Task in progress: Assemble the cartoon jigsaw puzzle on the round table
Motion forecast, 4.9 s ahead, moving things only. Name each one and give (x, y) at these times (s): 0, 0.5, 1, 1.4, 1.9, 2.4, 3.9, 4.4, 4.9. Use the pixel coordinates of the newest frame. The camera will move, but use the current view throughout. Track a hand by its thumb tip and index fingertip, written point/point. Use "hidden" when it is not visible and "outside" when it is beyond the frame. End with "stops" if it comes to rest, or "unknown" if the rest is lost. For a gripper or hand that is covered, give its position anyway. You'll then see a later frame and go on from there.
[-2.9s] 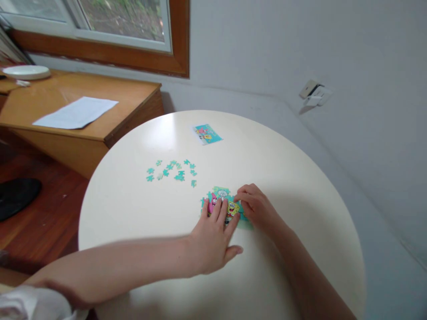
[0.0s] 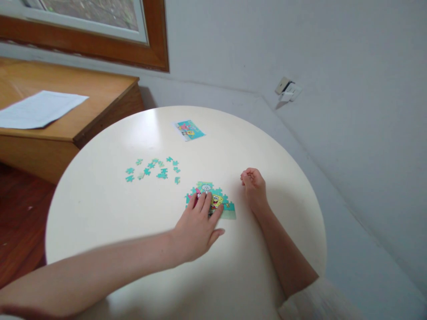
right hand: (243, 173)/(244, 174) (245, 175)/(246, 176) (240, 181)/(245, 183) (240, 181)/(246, 184) (240, 181)/(244, 185) (235, 176)/(239, 181) (234, 175)/(245, 183) (239, 173)/(242, 175) (241, 175)/(243, 175)

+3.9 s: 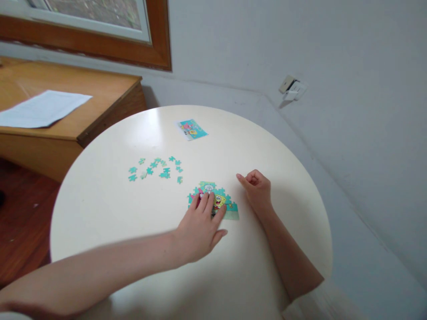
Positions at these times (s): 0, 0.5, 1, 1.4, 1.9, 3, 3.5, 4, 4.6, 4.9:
right hand: (238, 175)/(248, 183) (243, 174)/(246, 175) (244, 175)/(247, 176) (245, 176)/(247, 178) (241, 180)/(245, 184) (243, 171)/(246, 189) (244, 171)/(245, 191) (244, 170)/(249, 190) stops

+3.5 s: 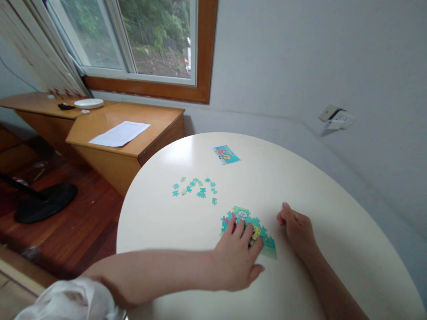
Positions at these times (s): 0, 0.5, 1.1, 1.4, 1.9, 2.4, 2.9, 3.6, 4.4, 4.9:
left hand: (267, 269)/(260, 237) (267, 270)/(260, 238) (267, 270)/(260, 240) (266, 260)/(259, 237) (259, 247)/(255, 236) (238, 221)/(236, 220) (211, 203)/(212, 198) (211, 202)/(215, 198) (213, 203)/(216, 199) (193, 173)/(196, 173)
right hand: (283, 203)/(284, 225) (283, 202)/(290, 225) (282, 206)/(293, 223) stops

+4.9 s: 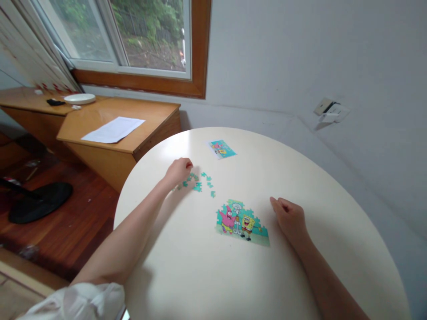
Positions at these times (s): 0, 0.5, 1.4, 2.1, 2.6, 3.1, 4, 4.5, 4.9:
light green jigsaw piece: hidden hidden (188, 171) (184, 163) (192, 168) hidden hidden hidden hidden
green and teal jigsaw piece: (196, 178) (196, 178) (196, 178) (196, 178) (196, 178) (197, 177) (198, 176) (198, 176) (216, 178)
left hand: (189, 168)/(192, 168) (190, 177)/(191, 174) (189, 175)/(192, 172) (185, 159)/(185, 158) (196, 170)/(193, 172) (195, 178)/(197, 177) (195, 179)/(197, 178) (195, 178)/(197, 178) (213, 178)/(212, 187)

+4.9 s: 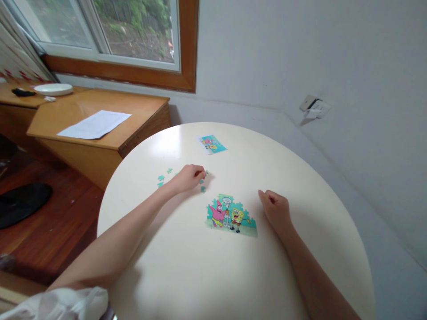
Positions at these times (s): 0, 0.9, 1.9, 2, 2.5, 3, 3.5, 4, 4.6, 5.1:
light green jigsaw piece: hidden (237, 196) (238, 198) (238, 198) (238, 197) (224, 189) (219, 193) stops
left hand: (203, 173)/(202, 182) (234, 197)/(227, 204) (218, 215)/(231, 207) (218, 215)/(231, 208) (219, 216)/(231, 208) (222, 221)/(227, 214) (213, 225)/(222, 214) stops
right hand: (260, 192)/(273, 205) (241, 196)/(238, 198) (241, 197)/(242, 202) (241, 197)/(241, 201) (242, 196)/(241, 200) (227, 186)/(226, 190) (221, 191)/(220, 196) (220, 192)/(219, 197) (219, 193)/(218, 196) (220, 192)/(218, 192)

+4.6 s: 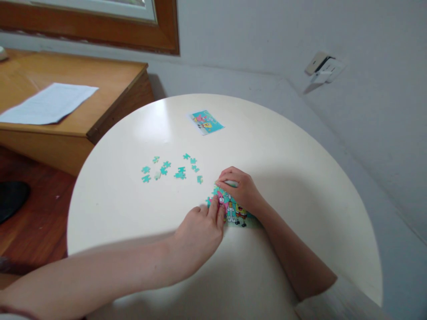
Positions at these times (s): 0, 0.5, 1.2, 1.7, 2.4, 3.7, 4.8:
right hand: (218, 182)/(217, 187) (219, 181)/(217, 181) (224, 176)/(222, 177) stops

